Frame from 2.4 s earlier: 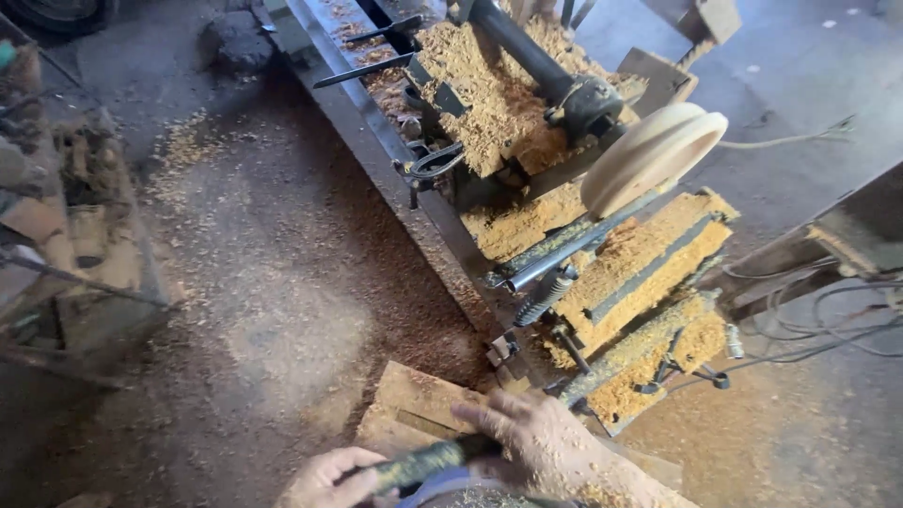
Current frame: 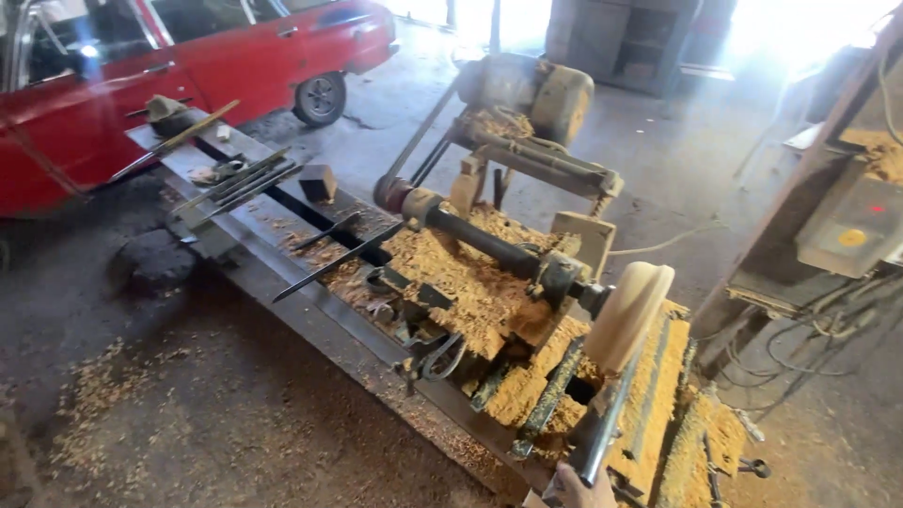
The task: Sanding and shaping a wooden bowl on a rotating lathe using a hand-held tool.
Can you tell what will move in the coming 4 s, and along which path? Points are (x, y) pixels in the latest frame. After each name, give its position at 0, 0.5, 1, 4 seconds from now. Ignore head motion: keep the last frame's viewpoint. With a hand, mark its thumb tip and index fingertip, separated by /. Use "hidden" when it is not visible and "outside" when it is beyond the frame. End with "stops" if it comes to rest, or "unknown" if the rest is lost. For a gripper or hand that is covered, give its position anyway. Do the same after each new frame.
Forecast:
steel bar tool rest: hidden (609, 417) (612, 387) (634, 393)
metal rod with coil spring: (606, 481) (606, 481) hidden outside
right hand: (559, 455)/(568, 467) (571, 502)/(585, 493) unknown

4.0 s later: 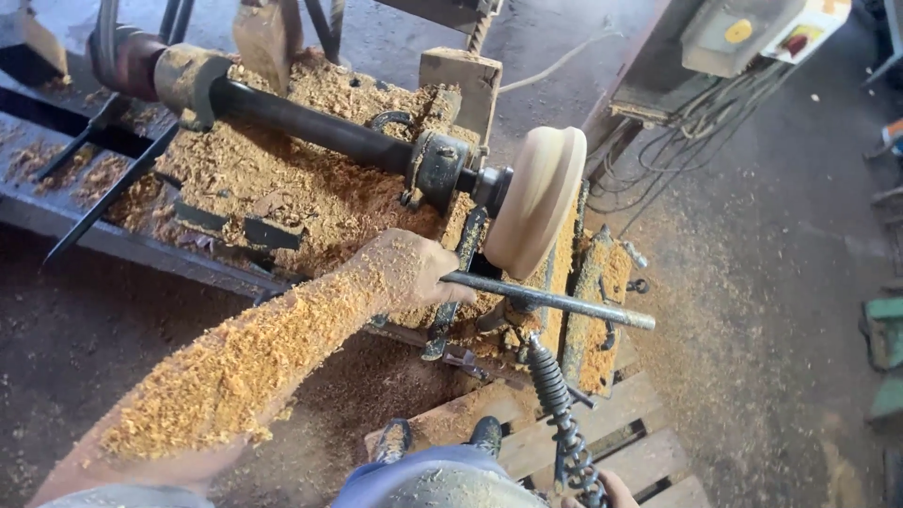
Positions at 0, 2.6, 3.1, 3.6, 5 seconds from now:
flat dark metal turning chisel: (385, 304) (385, 304) (387, 301) (353, 412) (482, 396)
metal rod with coil spring: (559, 406) (494, 358) (494, 358) (494, 358) hidden
left hand: (473, 299)/(433, 283) (370, 336)/(370, 345) (382, 331)/(381, 336) (280, 450)/(276, 474) (489, 450)/(476, 392)

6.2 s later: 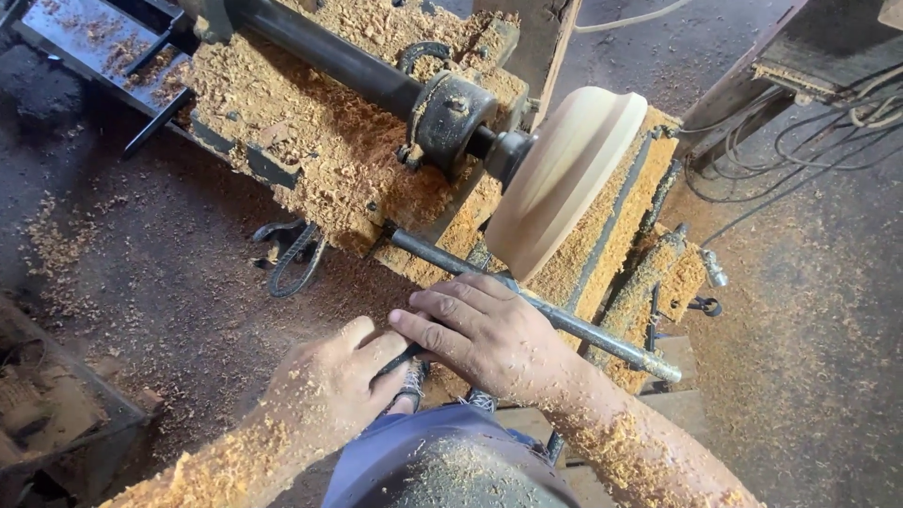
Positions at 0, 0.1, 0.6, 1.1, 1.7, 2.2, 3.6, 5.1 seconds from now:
flat dark metal turning chisel: (409, 353) (406, 350) (395, 336) (367, 301) (368, 283) (380, 289) (420, 367) (416, 370)
left hand: (400, 381)/(399, 353) (399, 397)/(392, 362) (387, 392)/(363, 366) (361, 301)/(378, 292) (361, 293)/(372, 281) (360, 292)/(388, 287) (414, 384)/(406, 387) (411, 375)/(413, 353)
right hand: (425, 341)/(393, 313) (427, 338)/(389, 312) (406, 330)/(379, 304) (386, 308)/(364, 282) (394, 297)/(372, 268) (400, 305)/(374, 273) (427, 368)/(410, 331) (423, 363)/(409, 329)

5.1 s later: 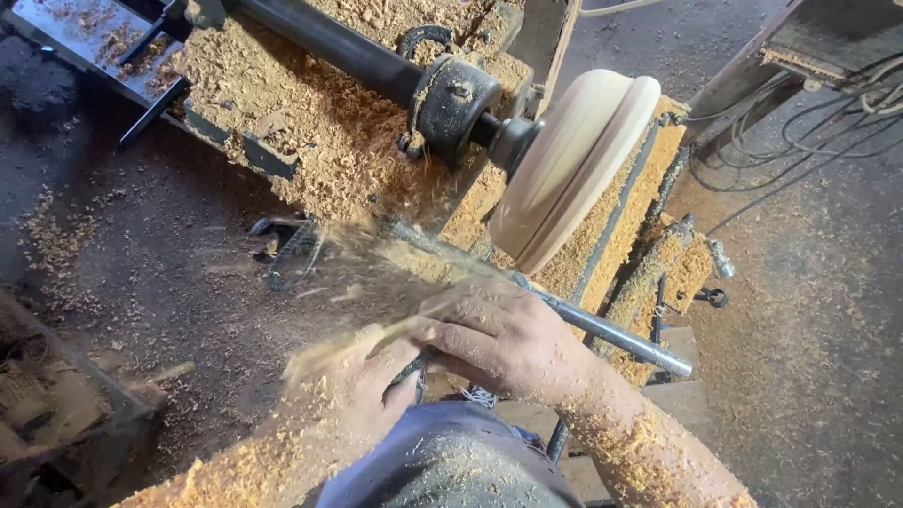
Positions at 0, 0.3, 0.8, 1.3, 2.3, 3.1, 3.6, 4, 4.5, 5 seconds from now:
flat dark metal turning chisel: (415, 365) (405, 348) (390, 324) (395, 339) (393, 335) (376, 311) (376, 304) (378, 298) (389, 332) (427, 384)
left hand: (410, 370)/(411, 348) (399, 397)/(394, 362) (371, 344)/(358, 346) (385, 366)/(375, 360) (403, 382)/(363, 361) (371, 323)/(380, 317) (365, 315)/(387, 292) (364, 309)/(386, 294) (389, 346)/(367, 355) (426, 390)/(428, 351)
right hand: (421, 359)/(406, 324) (406, 342)/(400, 308) (394, 329)/(392, 288) (396, 336)/(393, 300) (401, 330)/(395, 298) (386, 318)/(389, 279) (383, 307)/(385, 272) (387, 302)/(389, 269) (403, 323)/(399, 296) (439, 390)/(419, 348)

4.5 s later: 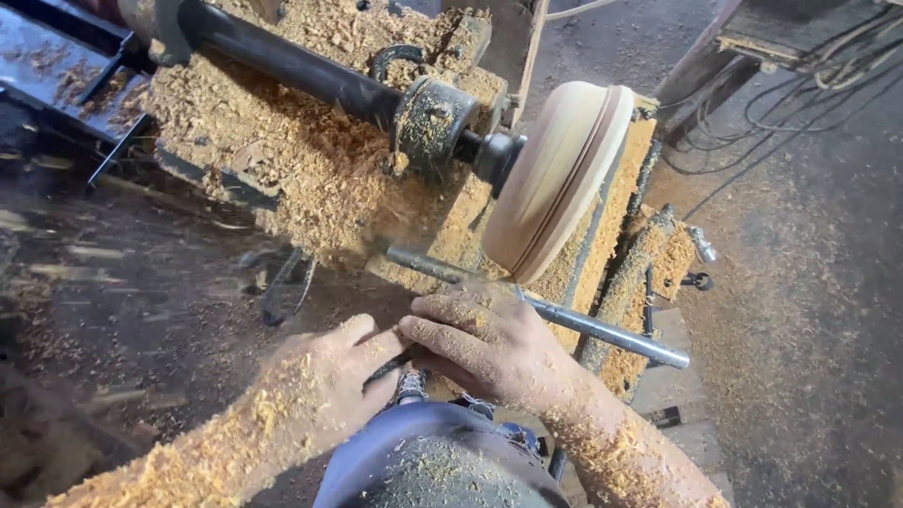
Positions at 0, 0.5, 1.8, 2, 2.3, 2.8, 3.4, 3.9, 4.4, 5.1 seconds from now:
flat dark metal turning chisel: (395, 363) (438, 410) (417, 388) (400, 372) (377, 337) (372, 308) (371, 298) (375, 292) (384, 288) (380, 299)
left hand: (395, 374)/(373, 385) (436, 413)/(434, 374) (418, 401)/(402, 411) (397, 380)/(405, 366) (366, 344)/(379, 328) (363, 319)/(376, 304) (354, 302)/(366, 299) (365, 300)/(368, 295) (353, 298)/(369, 290) (342, 319)/(367, 302)
right hand: (410, 356)/(404, 329) (454, 419)/(429, 379) (426, 378)/(410, 349) (414, 375)/(395, 334) (368, 340)/(374, 308) (367, 316)/(371, 288) (370, 296)/(368, 275) (382, 298)/(375, 273) (401, 309)/(382, 270) (386, 316)/(378, 287)

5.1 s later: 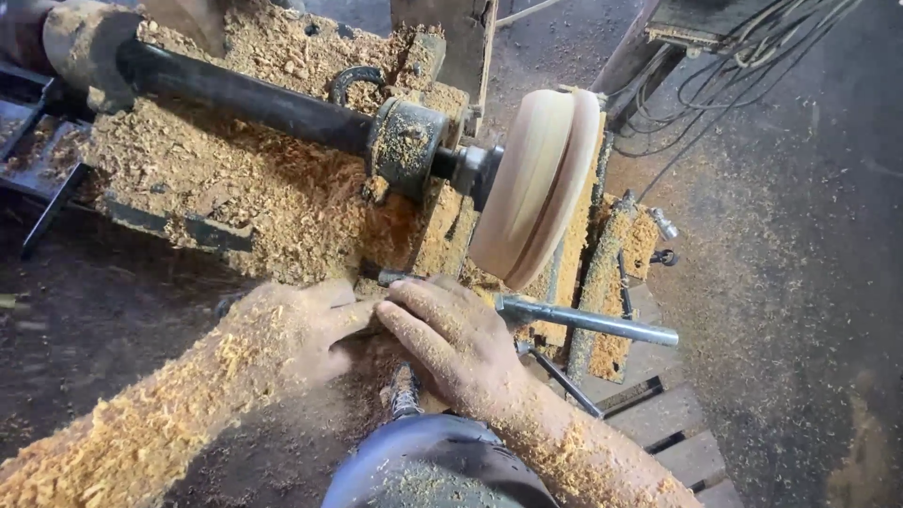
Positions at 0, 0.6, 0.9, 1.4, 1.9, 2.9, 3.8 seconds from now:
flat dark metal turning chisel: (375, 322) (346, 404) (380, 410) (509, 409) (586, 386) (589, 358) (567, 373)
left hand: (337, 348)/(359, 327) (366, 431)/(365, 368) (352, 455)/(351, 424) (492, 471)/(489, 433) (562, 349)/(574, 390) (558, 317)/(577, 356) (544, 327)/(558, 354)
right hand: (389, 339)/(377, 312) (357, 455)/(352, 425) (377, 499)/(385, 432) (485, 485)/(481, 442) (606, 448)/(609, 382) (619, 415)/(610, 354) (577, 436)/(586, 380)

